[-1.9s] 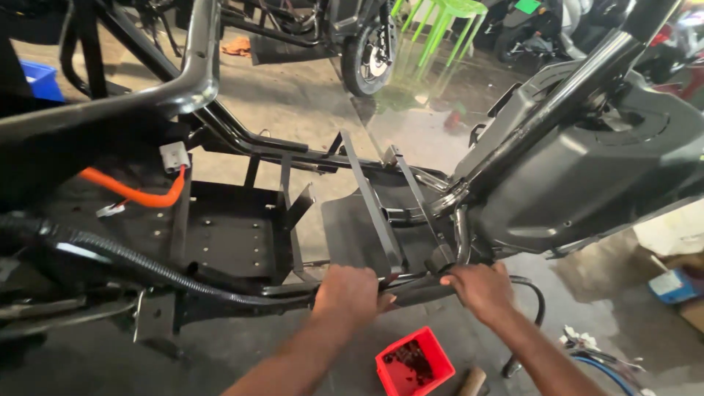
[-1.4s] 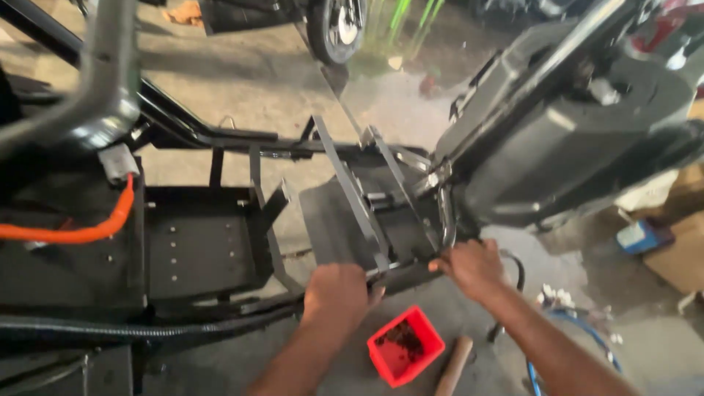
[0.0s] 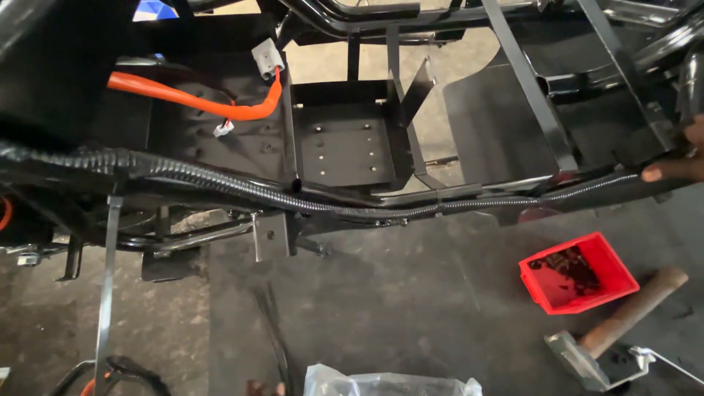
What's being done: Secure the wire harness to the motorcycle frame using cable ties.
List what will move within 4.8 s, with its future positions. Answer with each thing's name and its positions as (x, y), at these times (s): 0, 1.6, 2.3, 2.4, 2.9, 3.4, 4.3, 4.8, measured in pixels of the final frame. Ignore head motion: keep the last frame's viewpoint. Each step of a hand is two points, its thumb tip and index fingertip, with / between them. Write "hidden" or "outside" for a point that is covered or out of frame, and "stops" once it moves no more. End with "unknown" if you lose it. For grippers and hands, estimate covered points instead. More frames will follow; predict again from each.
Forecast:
black sleeved wire harness: (594, 186) (579, 172) (629, 157) (624, 157) (617, 156) (692, 133) (637, 132) (637, 147)
right hand: (658, 183)/(643, 155) outside/(609, 217) (663, 164)/(649, 135) (653, 163)/(642, 152) (630, 156)/(638, 158) (631, 152)/(651, 138) (668, 167)/(656, 184) (598, 141)/(581, 161)

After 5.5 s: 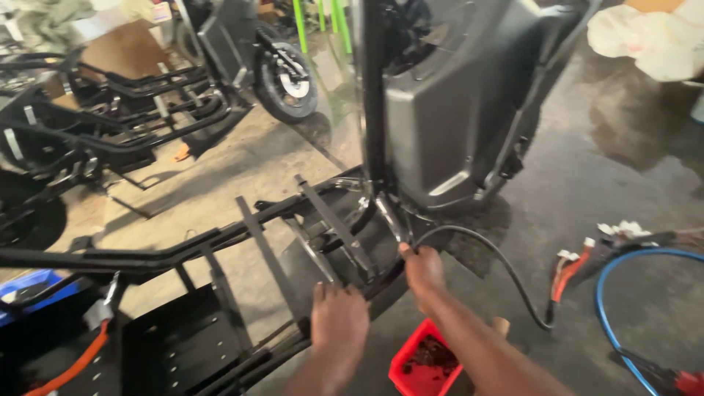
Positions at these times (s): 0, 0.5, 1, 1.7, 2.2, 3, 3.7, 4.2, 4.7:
black cable tie: hidden (416, 240) (437, 241) (416, 318) (423, 309) (397, 318) (395, 314) (389, 304) (386, 285)
left hand: (364, 304)/(348, 301) (368, 303)/(357, 292) (365, 303)/(357, 301) (365, 297)/(361, 296) (363, 296)/(357, 298) (361, 293)/(344, 285) (373, 255)/(370, 238) (371, 235)/(371, 241) (379, 262)/(385, 260)
right hand: (404, 249)/(407, 264) (411, 252)/(411, 272) (438, 267)/(429, 285) (427, 359)/(419, 358) (427, 345)/(423, 339) (388, 296)/(383, 290) (384, 292)/(378, 288) (383, 294)/(378, 290) (390, 296)/(390, 292)

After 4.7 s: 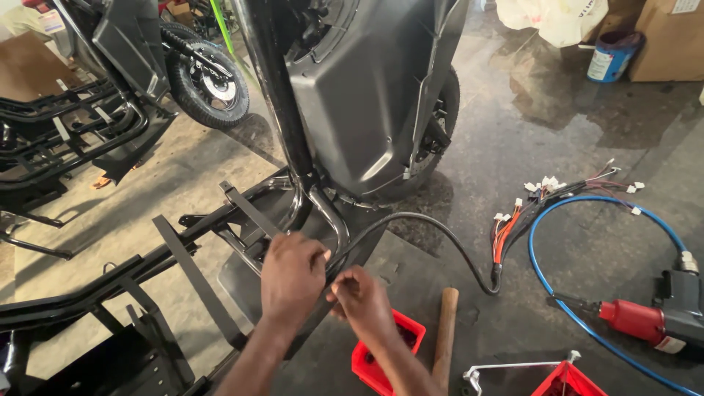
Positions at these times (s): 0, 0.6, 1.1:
black cable tie: (330, 279) (346, 282) (351, 300)
left hand: (317, 258)/(324, 256) (340, 290)/(347, 284) (341, 287)/(344, 288)
right hand: (337, 289)/(337, 286) (351, 279)/(345, 287) (359, 294)/(355, 297)

